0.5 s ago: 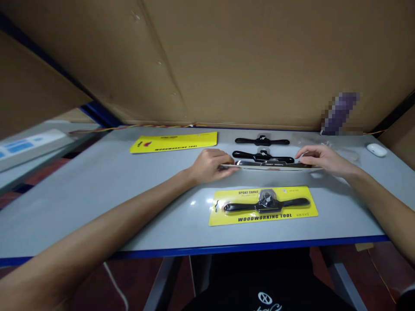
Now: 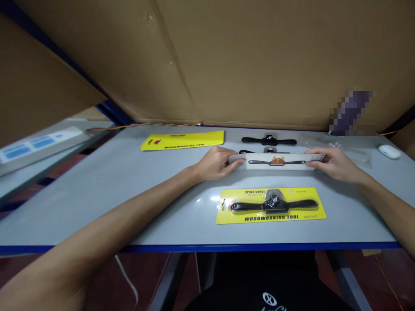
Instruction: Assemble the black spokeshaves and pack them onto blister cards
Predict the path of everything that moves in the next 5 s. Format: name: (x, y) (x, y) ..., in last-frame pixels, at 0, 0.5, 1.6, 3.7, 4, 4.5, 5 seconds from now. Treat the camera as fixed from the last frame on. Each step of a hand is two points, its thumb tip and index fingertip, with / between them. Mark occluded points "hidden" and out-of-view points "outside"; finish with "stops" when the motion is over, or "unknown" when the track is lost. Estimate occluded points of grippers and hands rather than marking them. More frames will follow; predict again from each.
black spokeshave: (272, 161) (270, 159) (272, 157) (272, 169) stops
yellow backing card: (276, 162) (266, 163) (214, 142) (181, 140) stops
clear plastic blister shell: (274, 160) (272, 158) (276, 156) (329, 147) stops
left hand: (244, 160)/(230, 167) (231, 159)/(222, 156) (181, 129)/(181, 121) (195, 140)/(194, 133) (198, 137)/(193, 133) (194, 133)/(193, 129) (203, 135)/(202, 142)
right hand: (305, 164)/(301, 158) (297, 174)/(290, 164) (302, 166)/(294, 164) (345, 149)/(348, 142) (347, 145)/(348, 144) (360, 151)/(354, 144) (348, 145)/(348, 140)

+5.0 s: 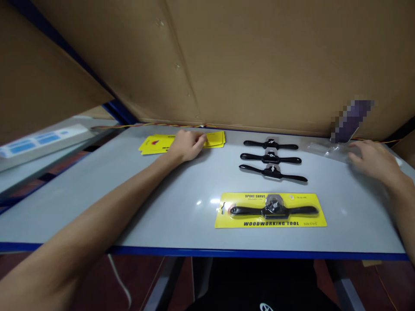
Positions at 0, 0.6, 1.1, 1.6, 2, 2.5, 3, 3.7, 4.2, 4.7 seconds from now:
black spokeshave: (272, 174) (272, 174) (272, 174) (272, 174) (272, 174) (272, 167) stops
black spokeshave: (275, 210) (275, 210) (276, 207) (272, 204) (272, 195) (270, 185) (274, 186) hidden hidden hidden
yellow backing card: (271, 211) (271, 211) (270, 210) (268, 206) (268, 197) (267, 187) (271, 190) (278, 180) (274, 182) (259, 176)
clear plastic blister shell: (275, 206) (275, 206) (276, 204) (272, 200) (272, 192) (270, 183) (274, 184) (284, 173) (281, 175) (280, 184)
spokeshave blade with black cap: (275, 204) (275, 204) (275, 201) (272, 198) (272, 190) (270, 181) (274, 182) hidden hidden hidden
left hand: (206, 137)/(205, 144) (215, 143)/(214, 143) (238, 168)/(219, 173) (251, 208)/(235, 198) (253, 199)/(234, 193) (249, 194)/(236, 184) (241, 199)/(238, 188) (252, 177)/(234, 180) (243, 176)/(228, 181) (229, 168)/(231, 167)
right hand: (350, 152)/(350, 147) (296, 207)/(297, 200) (296, 208)/(295, 199) (292, 206)/(291, 197) (290, 198)/(291, 196) (292, 193)/(290, 180) (299, 189)/(297, 180) (310, 186)/(298, 175) (301, 188)/(298, 183) (299, 186)/(294, 182)

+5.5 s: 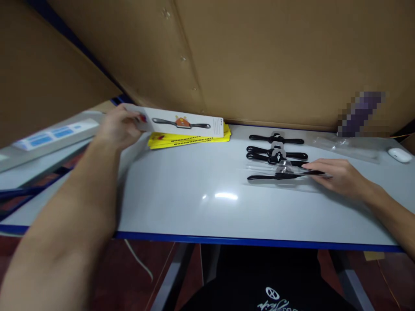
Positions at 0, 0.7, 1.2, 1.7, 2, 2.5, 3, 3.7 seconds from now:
black spokeshave: (285, 175) (273, 185) (273, 185) (273, 185) (273, 185) (276, 186) (278, 185) (275, 192)
yellow backing card: (182, 124) (183, 140) (186, 139) stops
clear plastic blister shell: (285, 171) (316, 110) (338, 143) (338, 148) (345, 147) stops
spokeshave blade with black cap: (285, 168) (274, 180) (274, 180) (274, 180) (274, 180) (276, 181) (278, 180) (276, 188)
left hand: (146, 110)/(134, 113) (168, 124)/(163, 125) (196, 132)/(195, 128) (196, 128)/(198, 127) (200, 127)/(200, 122) (265, 183)/(270, 174) (272, 186)/(275, 179) (266, 184)/(270, 185)
right hand: (312, 174)/(300, 170) (349, 145)/(345, 124) (360, 141)/(356, 137) (366, 150)/(357, 141) (320, 162)/(311, 160) (289, 192)/(289, 188) (279, 186)/(290, 192) (275, 188)/(282, 191)

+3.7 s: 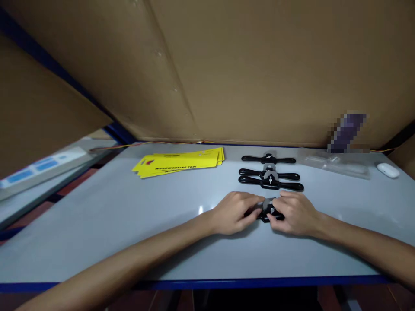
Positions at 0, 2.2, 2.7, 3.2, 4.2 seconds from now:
black spokeshave: (270, 213) (271, 203) stops
spokeshave blade with black cap: (270, 207) (270, 197) stops

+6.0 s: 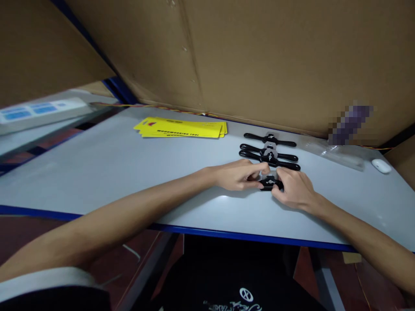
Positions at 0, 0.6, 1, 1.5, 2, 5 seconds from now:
left hand: (263, 187)/(266, 182) (261, 185)/(269, 177) (265, 180)/(269, 169) (265, 179)/(265, 177) (265, 180)/(265, 176) (284, 236)/(289, 233)
right hand: (273, 184)/(276, 183) (274, 177)/(274, 181) (271, 177)/(281, 182) (276, 174)/(281, 181) (275, 178)/(280, 182) (272, 180)/(277, 179)

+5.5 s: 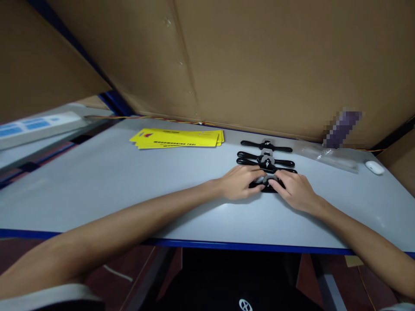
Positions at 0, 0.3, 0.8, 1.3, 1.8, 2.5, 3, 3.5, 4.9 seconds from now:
black spokeshave: (266, 165) (266, 165) (266, 165) (266, 165) (266, 165) (266, 165) (266, 165) (266, 165) (271, 172)
spokeshave blade with black cap: (268, 181) (271, 181) (267, 180) (265, 180) (266, 181) (268, 181) (295, 163) (307, 171) hidden
left hand: (263, 185)/(259, 184) (261, 186)/(259, 183) (262, 185)/(259, 183) (265, 186)/(261, 183) (265, 187)/(259, 186) (266, 186)/(260, 188) (265, 181)/(268, 174) (263, 180)/(265, 180) (262, 179)/(266, 179)
right hand: (272, 179)/(276, 185) (268, 186)/(275, 182) (272, 186)/(274, 191) (275, 184)/(273, 189) (275, 187)/(273, 193) (273, 186)/(270, 191) (295, 166)/(294, 167) (306, 173)/(304, 167) (281, 174)/(278, 167)

